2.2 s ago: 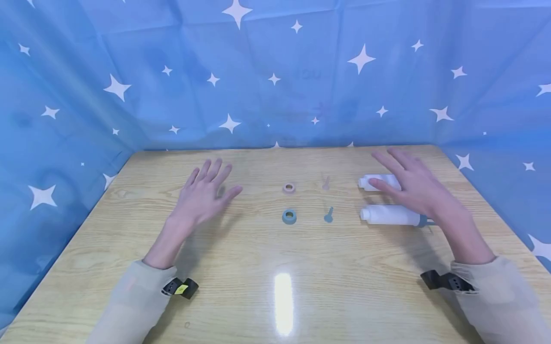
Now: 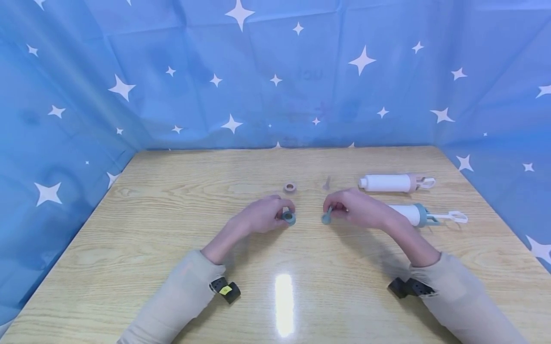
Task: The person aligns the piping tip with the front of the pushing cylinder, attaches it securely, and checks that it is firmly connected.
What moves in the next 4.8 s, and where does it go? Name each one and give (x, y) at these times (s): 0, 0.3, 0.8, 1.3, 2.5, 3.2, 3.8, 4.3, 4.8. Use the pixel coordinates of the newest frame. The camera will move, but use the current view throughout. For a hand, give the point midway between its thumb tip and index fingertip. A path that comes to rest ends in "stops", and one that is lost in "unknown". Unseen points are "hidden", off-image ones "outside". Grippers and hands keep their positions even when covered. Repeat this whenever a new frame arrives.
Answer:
blue coupler ring: (289, 217) (291, 216) (298, 201) (307, 196) (314, 199) stops
blue piping tip: (327, 216) (329, 209) (329, 193) (325, 195) (302, 200) (301, 208) stops
left hand: (298, 221) (300, 217) (307, 205) (314, 199) (322, 204) stops
right hand: (334, 215) (335, 207) (333, 197) (333, 199) (328, 200) (327, 200) (357, 202) (391, 210) (398, 217)

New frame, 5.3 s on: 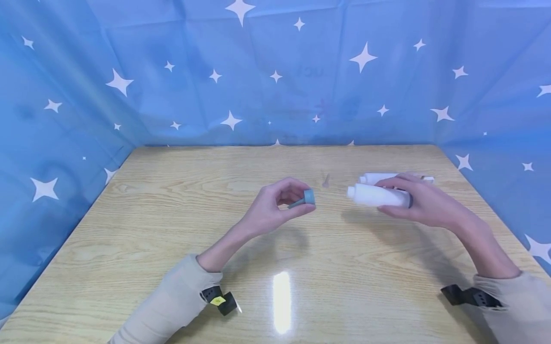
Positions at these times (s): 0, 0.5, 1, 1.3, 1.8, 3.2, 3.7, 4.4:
blue coupler ring: (309, 197) (308, 192) (304, 188) stops
blue piping tip: (297, 203) (295, 199) (290, 193) (288, 190) stops
white and blue piping syringe: (387, 198) (365, 190) (348, 192) (344, 191) stops
left hand: (318, 201) (316, 197) (315, 192) (314, 190) stops
right hand: (388, 202) (367, 193) (350, 195) (346, 193) stops

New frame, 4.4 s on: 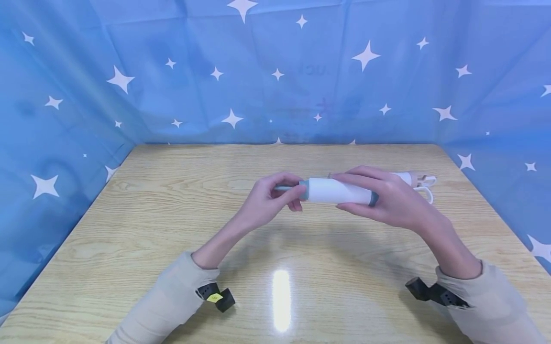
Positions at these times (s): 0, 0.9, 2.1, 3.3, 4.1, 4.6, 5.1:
blue coupler ring: (304, 189) (300, 192) (284, 207) (282, 216) stops
blue piping tip: (286, 188) (281, 191) hidden (274, 213) (269, 216) stops
white and blue piping syringe: (345, 192) (339, 197) (318, 209) (314, 218) stops
left hand: (311, 188) (306, 194) (294, 211) (291, 218) (282, 189) (292, 181) (300, 181)
right hand: (344, 193) (341, 199) (344, 213) (340, 220) (345, 179) (337, 178) (335, 181)

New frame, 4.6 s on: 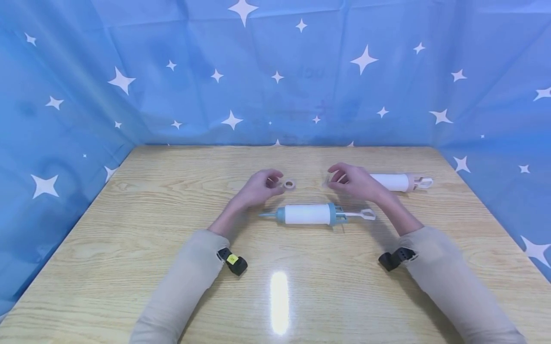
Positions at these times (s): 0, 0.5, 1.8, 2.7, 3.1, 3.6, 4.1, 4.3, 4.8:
pink coupler ring: (289, 184) (289, 183) (292, 175) (302, 180) (305, 182) (306, 180) (309, 184) (310, 186) (307, 182)
pink piping tip: (326, 182) (326, 181) (325, 168) (315, 180) (297, 186) (295, 179) (296, 184) (295, 189) (295, 189)
left hand: (291, 183) (299, 182) (299, 176) (309, 183) (312, 184) stops
right hand: (335, 179) (334, 182) (329, 170) (322, 184) (319, 189) (320, 184) stops

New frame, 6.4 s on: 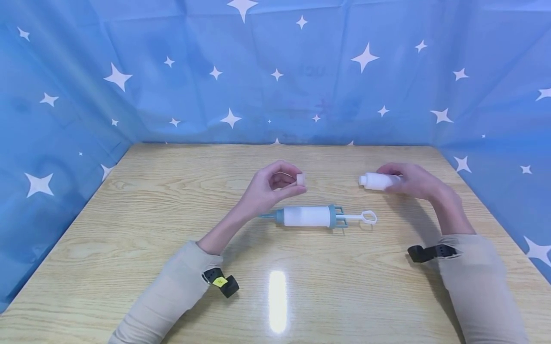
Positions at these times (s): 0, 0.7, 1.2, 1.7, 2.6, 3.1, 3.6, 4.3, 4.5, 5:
white and pink piping syringe: (387, 182) (373, 166) (358, 174) (346, 183) (340, 187) stops
right hand: (387, 183) (373, 167) (356, 176) (343, 185) (338, 189) stops

